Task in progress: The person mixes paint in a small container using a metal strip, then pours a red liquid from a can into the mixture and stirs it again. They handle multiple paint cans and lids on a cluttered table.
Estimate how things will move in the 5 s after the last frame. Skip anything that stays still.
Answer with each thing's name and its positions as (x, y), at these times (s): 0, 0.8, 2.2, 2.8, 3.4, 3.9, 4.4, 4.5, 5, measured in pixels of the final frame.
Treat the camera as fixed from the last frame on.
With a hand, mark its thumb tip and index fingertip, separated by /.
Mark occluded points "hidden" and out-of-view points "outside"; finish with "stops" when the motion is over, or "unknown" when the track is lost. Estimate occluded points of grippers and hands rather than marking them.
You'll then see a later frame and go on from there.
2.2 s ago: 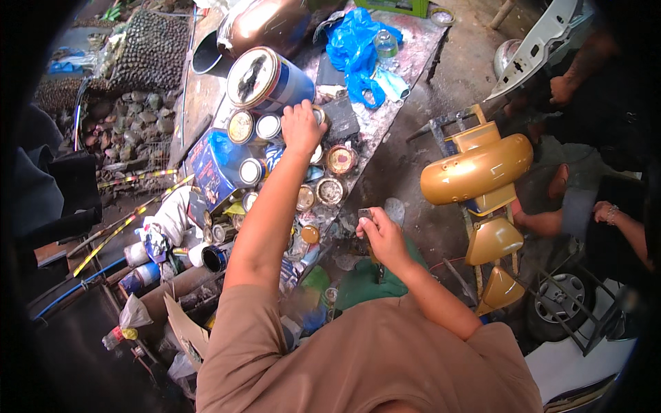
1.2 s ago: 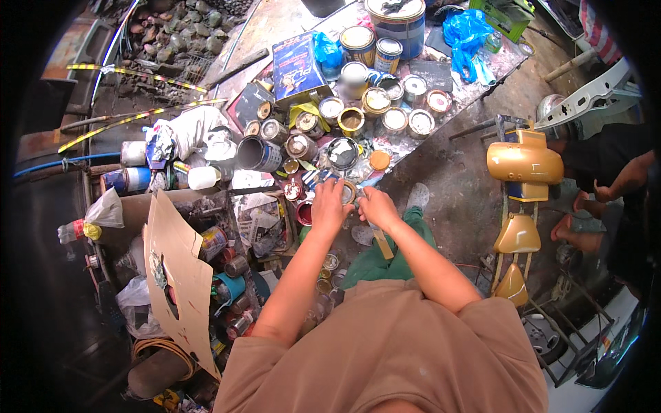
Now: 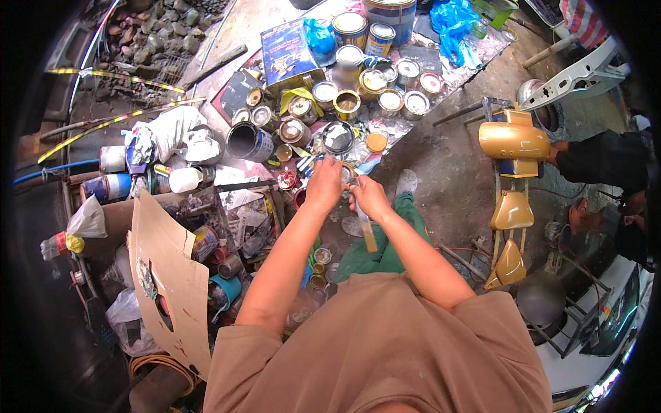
metal stirring strip: (366, 222) (376, 217) (414, 179) (412, 172) (373, 155) (364, 159) (358, 160) (356, 162) (348, 163)
small can of red paint: (302, 198) (302, 198) (302, 198) (313, 205) (325, 193) (328, 190) stops
small round lid with gold paint: (344, 171) (324, 170) (317, 160) stops
left hand: (343, 187)/(340, 165) (332, 176)/(331, 176) (319, 218)/(288, 206) (334, 206)/(302, 194) (333, 201)/(313, 183) (332, 203)/(313, 180) (330, 203)/(311, 179) stops
right hand: (352, 187)/(352, 189) (359, 187)/(357, 181) (439, 153)/(433, 149) (447, 148)/(443, 146) (391, 133)/(386, 133) (376, 141)/(373, 140) (368, 149)/(367, 145) (363, 153)/(363, 147) (353, 166)/(350, 157)

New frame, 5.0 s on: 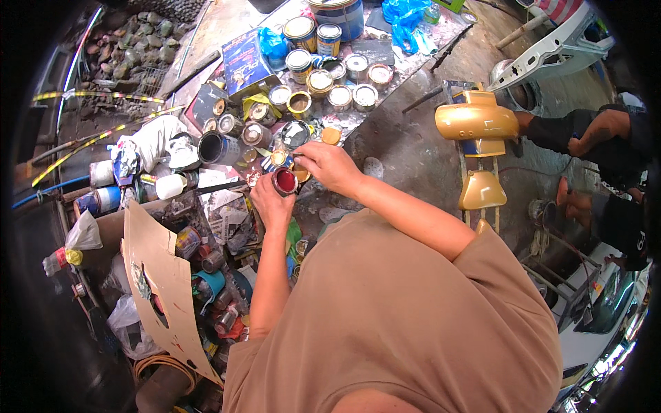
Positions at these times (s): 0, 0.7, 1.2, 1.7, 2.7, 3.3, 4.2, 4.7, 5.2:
small can of red paint: (285, 181) (284, 180) (282, 180) (285, 181) (284, 181) (279, 180) (275, 190) (275, 197) (275, 198)
left hand: (289, 195)/(270, 173) (287, 195)/(269, 173) (287, 194)/(268, 172) (289, 195)/(270, 173) (291, 194)/(271, 173) (294, 189)/(267, 175) (295, 191)/(268, 188) (296, 194)/(268, 193) (297, 205)/(273, 208)
right hand: (300, 161)/(298, 154) (299, 164)/(299, 156) (300, 166)/(299, 157) (302, 167)/(300, 160) (304, 171)/(297, 165) (306, 176)/(300, 168) (305, 166)/(301, 162) (307, 164)/(302, 160) (309, 163)/(304, 159)

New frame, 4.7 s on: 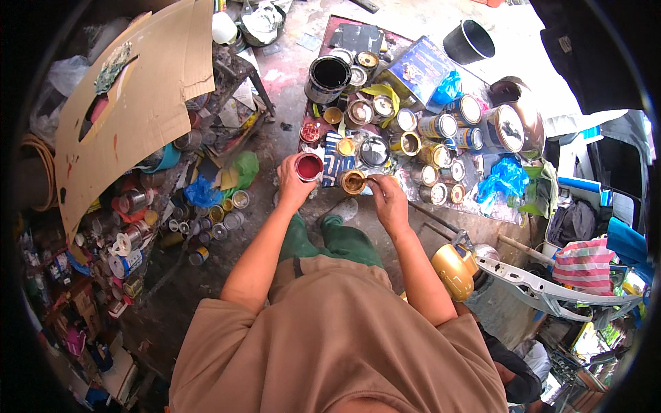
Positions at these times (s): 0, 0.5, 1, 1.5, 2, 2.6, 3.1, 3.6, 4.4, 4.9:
metal stirring strip: (362, 181) (363, 182) (365, 182) (383, 183) (388, 186) (364, 197) (366, 191) (369, 189) (384, 190) (393, 199)
left hand: (314, 179)/(300, 153) (303, 185)/(286, 165) (357, 198)/(344, 168) (358, 192)/(348, 170) (356, 196)/(348, 170) (354, 198)/(348, 172) (355, 198)/(347, 172) (354, 199)/(347, 173) (357, 200)/(349, 173) (359, 204)/(351, 174)
right hand: (368, 187)/(369, 180) (370, 188)/(370, 181) (378, 183)/(377, 177) (417, 182)/(414, 177) (420, 184)/(418, 178) (372, 202)/(372, 194) (373, 200)/(372, 192) (376, 200)/(377, 192) (394, 192)/(394, 188) (427, 203)/(424, 200)

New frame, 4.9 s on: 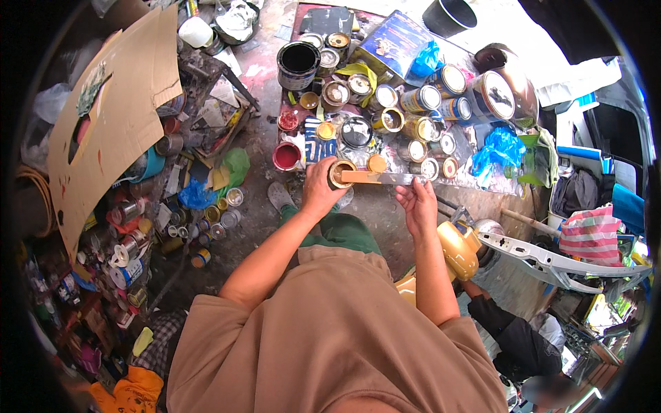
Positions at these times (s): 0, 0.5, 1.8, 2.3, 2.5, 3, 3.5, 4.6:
metal stirring strip: (380, 179) (371, 171) (348, 158) (365, 166) (370, 168) (370, 168) (359, 165) (360, 168)
small can of gold paint: (342, 173) (338, 172) (333, 163) stops
small can of red paint: (286, 156) (286, 156) (286, 156) (286, 156) (286, 156) (286, 156) (286, 155) (315, 161)
left hand: (346, 187)/(334, 158) (341, 183)/(329, 157) (336, 175)/(321, 151) (335, 176)/(319, 151) (333, 177)/(318, 152) (322, 189)/(304, 170) (300, 167)/(273, 145) (306, 172)/(302, 143)
right hand: (417, 179)/(414, 176) (403, 171)/(399, 167) (357, 164)/(358, 157) (396, 168)/(394, 164) (401, 172)/(398, 170) (403, 170)/(400, 166) (380, 166)/(380, 163) (368, 174)/(372, 168)

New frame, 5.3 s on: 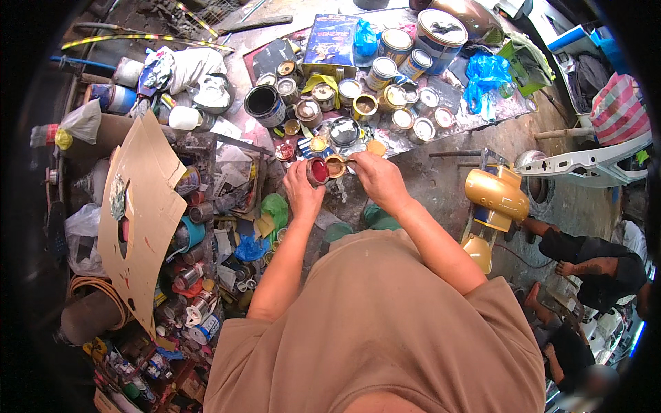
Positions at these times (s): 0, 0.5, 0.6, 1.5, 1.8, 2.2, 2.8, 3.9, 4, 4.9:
metal stirring strip: (346, 162) (347, 162) (347, 162) (342, 169) (341, 170) (341, 176) (345, 163) stops
small can of red paint: (317, 171) (320, 170) (320, 169) (320, 171) (320, 171) (318, 169) (317, 174) (297, 178) stops
left hand: (319, 186)/(305, 160) (320, 185)/(307, 158) (320, 185)/(307, 158) (321, 186)/(308, 159) (322, 185)/(309, 158) (321, 183)/(306, 157) (326, 188)/(305, 163) (315, 186)/(286, 176) (315, 187)/(286, 176) (355, 172)/(328, 161)
right hand: (355, 168)/(354, 159) (356, 168)/(353, 160) (356, 168)/(354, 161) (351, 176)/(352, 169) (351, 179)/(349, 172) (355, 188)/(347, 181) (354, 169)/(352, 161) (346, 160)/(345, 153) stops

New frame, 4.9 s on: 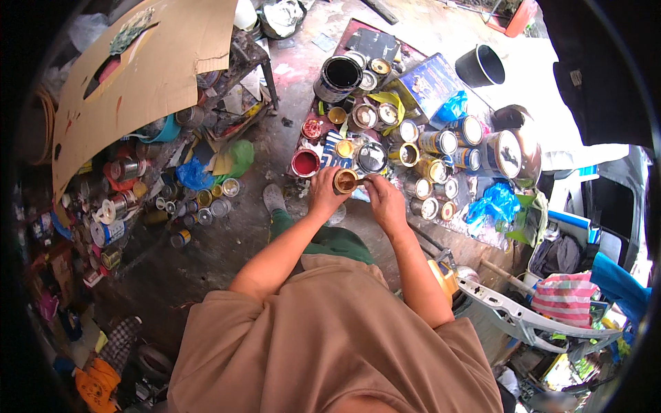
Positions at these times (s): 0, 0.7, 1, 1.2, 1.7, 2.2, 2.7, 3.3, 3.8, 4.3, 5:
metal stirring strip: (358, 182) (384, 182) (389, 183) (390, 186) (375, 200) (367, 207) (371, 218) (370, 231) (367, 248) (369, 251) (396, 281)
small can of gold paint: (345, 181) (356, 183) (356, 183) (357, 187) (357, 197) (354, 203) (355, 213) (349, 222) (346, 230) (339, 231) (392, 269)
left hand: (348, 192)/(338, 167) (356, 190)/(348, 166) (358, 191)/(349, 165) (359, 196)/(352, 168) (355, 206)/(350, 177) (352, 214)/(346, 184) (344, 222)/(349, 191) (334, 226)/(347, 198) (333, 236)/(348, 207) (328, 238)/(344, 208) (367, 267)/(388, 248)
right hand: (365, 185)/(366, 178) (401, 181)/(400, 180) (423, 187)/(422, 188) (426, 189)/(425, 189) (389, 202)/(390, 194) (374, 216)/(376, 208) (376, 232)/(378, 223) (377, 244)/(385, 237) (394, 272)/(392, 269) (402, 272)/(398, 269) (403, 291)/(405, 286)

